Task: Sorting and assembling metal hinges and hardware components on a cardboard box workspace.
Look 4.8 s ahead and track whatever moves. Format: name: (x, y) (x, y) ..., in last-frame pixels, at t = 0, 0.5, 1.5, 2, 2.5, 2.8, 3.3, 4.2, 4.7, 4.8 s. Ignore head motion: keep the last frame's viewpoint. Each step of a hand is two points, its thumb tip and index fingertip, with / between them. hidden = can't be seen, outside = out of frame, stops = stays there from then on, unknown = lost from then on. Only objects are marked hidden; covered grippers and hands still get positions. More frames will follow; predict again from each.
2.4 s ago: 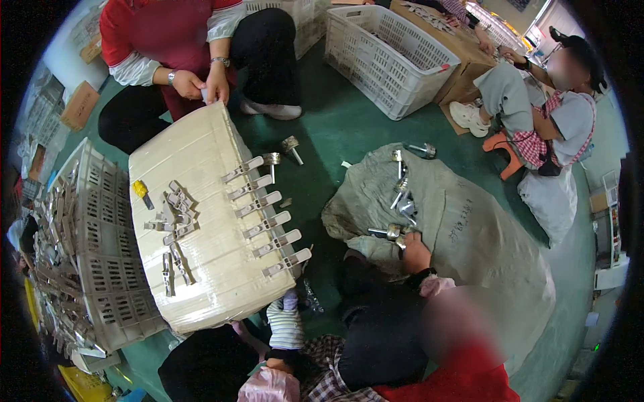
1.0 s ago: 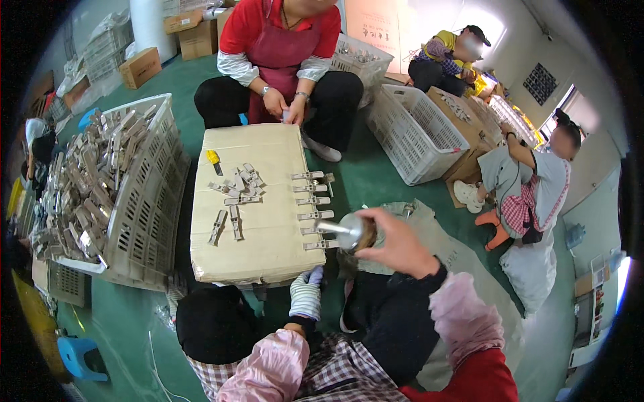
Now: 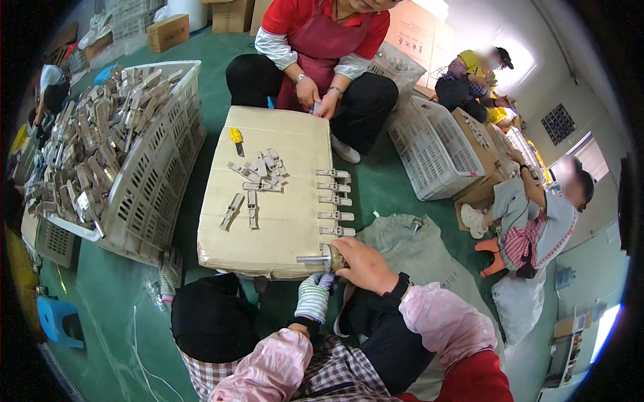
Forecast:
left hand: (333, 273)/(333, 275) (331, 274)/(332, 275) (335, 271)/(336, 276) (316, 284)/(310, 280) (326, 281)/(325, 275) (326, 279)/(328, 273) (329, 276)/(333, 272) (327, 261)/(313, 237) (332, 274)/(321, 241) (330, 274)/(319, 242)
right hand: (341, 271)/(335, 243) (340, 270)/(333, 243) (337, 266)/(335, 244) (337, 262)/(336, 245) (336, 265)/(335, 244) (336, 265)/(334, 244) (338, 264)/(334, 243) (345, 260)/(331, 239) (350, 234)/(355, 222) (347, 233)/(355, 232)

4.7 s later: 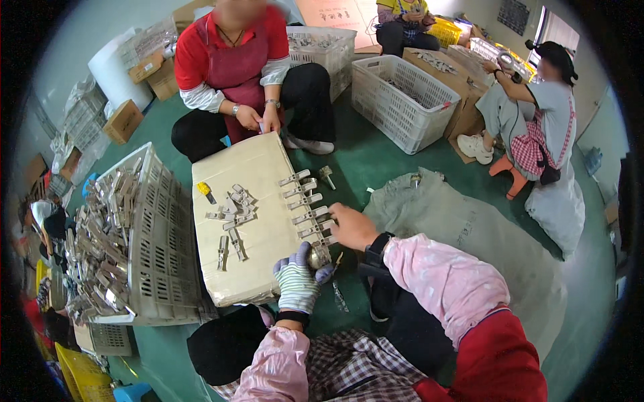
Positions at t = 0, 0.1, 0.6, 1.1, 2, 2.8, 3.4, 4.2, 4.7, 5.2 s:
round metal fixture with shaft: (317, 257) (314, 259) (311, 257) (311, 244) (307, 236) (305, 231) (303, 224) (305, 221) (306, 221) (300, 218)
metal latch hinge: (324, 242) (324, 242) (322, 243) (322, 242) (317, 228) (313, 231) (310, 233) (308, 227) hidden hidden
left hand: (329, 272)/(305, 247) (327, 273)/(304, 248) (321, 271)/(301, 246) (306, 237)/(297, 234) (297, 231)/(298, 218) (288, 236)/(285, 234) (290, 234)/(289, 231) (291, 229)/(288, 227) stops
right hand: (330, 228)/(332, 214) (331, 228)/(340, 223) (327, 240)/(331, 244) (332, 241)/(331, 241) (316, 236)/(315, 211) (316, 239)/(311, 220) (313, 224)/(312, 210) (309, 219)/(311, 209) (312, 232)/(292, 202) (311, 228)/(290, 202)

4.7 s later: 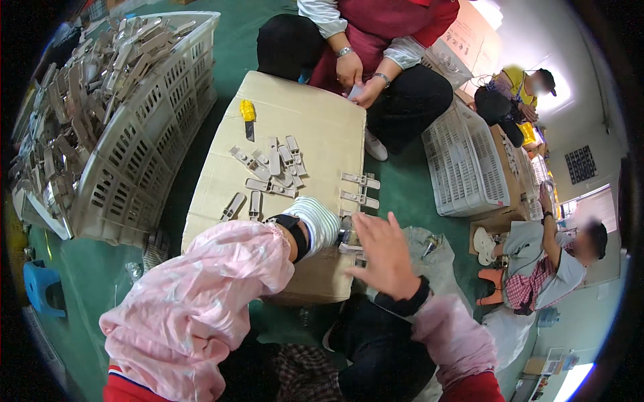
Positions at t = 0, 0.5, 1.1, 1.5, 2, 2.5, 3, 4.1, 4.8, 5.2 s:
round metal fixture with shaft: (344, 233) (344, 229) (346, 221) (346, 211) (350, 205) (351, 202) (350, 195) (355, 174) (357, 168) (355, 163)
left hand: (325, 230)/(323, 225) (325, 226)/(323, 221) (324, 218)/(323, 214) (326, 211)/(326, 199) (332, 202)/(330, 196) (333, 202)/(331, 199) (327, 195)/(329, 192) (334, 190)/(330, 164) (340, 170)/(334, 169) (333, 165)/(330, 163)
right hand: (353, 257)/(359, 215) (351, 249)/(355, 211) (355, 241)/(358, 204) (358, 231)/(354, 205) (361, 217)/(355, 204) (364, 214)/(360, 180) (358, 218)/(363, 178) (369, 185)/(361, 172) (367, 172)/(360, 157) (365, 178)/(367, 145)

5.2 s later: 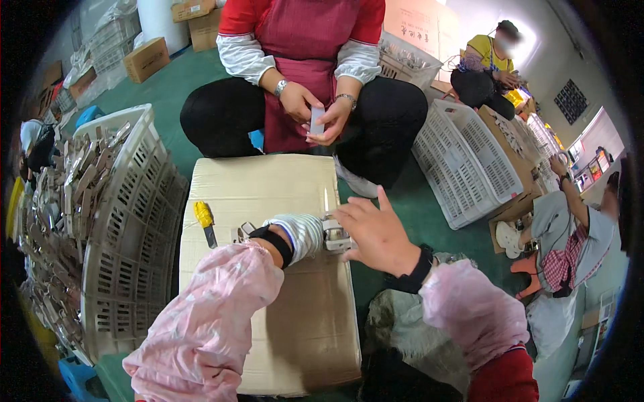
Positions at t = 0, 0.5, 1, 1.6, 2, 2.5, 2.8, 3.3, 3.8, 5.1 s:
round metal fixture with shaft: (333, 234) (327, 213) (325, 199) (326, 182) (319, 171) (320, 175) (326, 258) (338, 365) (339, 351) (344, 323)
left hand: (311, 242)/(308, 238) (308, 218)/(304, 211) (314, 206)/(311, 202) (313, 194)/(309, 184) (300, 182)/(299, 175) (308, 180)/(308, 174) (312, 270)/(306, 258) (336, 380)/(322, 362) (324, 366)/(321, 352) (353, 344)/(340, 318)
right hand: (348, 250)/(339, 214) (338, 222)/(337, 208) (337, 199)/(334, 174) (341, 197)/(335, 169) (329, 188)/(322, 150) (332, 190)/(325, 158) (341, 274)/(337, 242) (351, 374)/(346, 350) (348, 377)/(346, 338) (359, 335)/(349, 300)

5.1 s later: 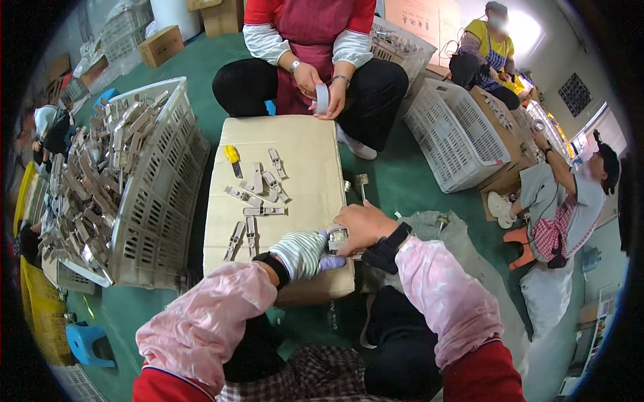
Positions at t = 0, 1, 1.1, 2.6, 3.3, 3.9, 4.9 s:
round metal fixture with shaft: (335, 241) (329, 215) (326, 214) (334, 174) (321, 157) (316, 143) (320, 148)
left hand: (342, 257)/(333, 239) (331, 236)/(311, 220) (330, 235)/(309, 220) (334, 178)/(326, 177) (330, 166)/(324, 161) (322, 140)/(319, 139) (330, 150)/(317, 146)
right hand: (348, 252)/(339, 224) (337, 229)/(332, 204) (336, 229)/(330, 199) (337, 174)/(332, 167) (328, 165)/(324, 148) (322, 156)/(317, 125) (333, 159)/(323, 134)

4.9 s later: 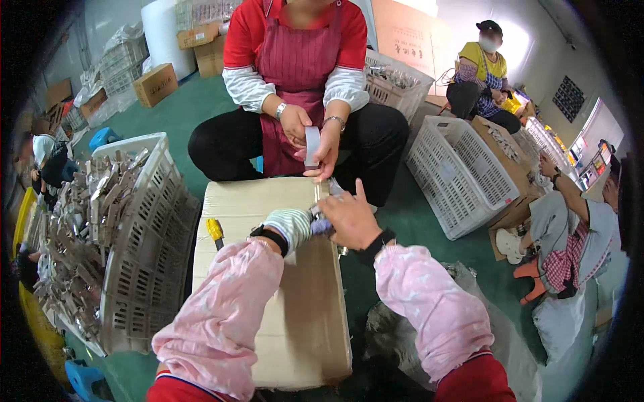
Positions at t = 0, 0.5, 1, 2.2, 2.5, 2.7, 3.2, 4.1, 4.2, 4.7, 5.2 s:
round metal fixture with shaft: (321, 219) (335, 325) (333, 301) (329, 262) (330, 249) (331, 242) (328, 228) (331, 340) (331, 336) (334, 325) (332, 313)
left hand: (332, 222)/(318, 214) (340, 329)/(333, 326) (337, 302)/(334, 296) (334, 249)/(323, 256) (319, 237)/(314, 244) (325, 241)/(322, 238) (319, 212)/(316, 215) (336, 340)/(320, 336) (334, 336)/(317, 336) (330, 316)/(328, 313) (334, 302)/(325, 305)
right hand: (336, 231)/(324, 204) (341, 341)/(334, 306) (340, 317)/(337, 282) (337, 279)/(335, 241) (330, 260)/(330, 239) (334, 245)/(337, 227) (333, 243)/(333, 215) (349, 351)/(348, 330) (348, 351)/(344, 327) (343, 338)/(337, 307) (335, 333)/(335, 294)

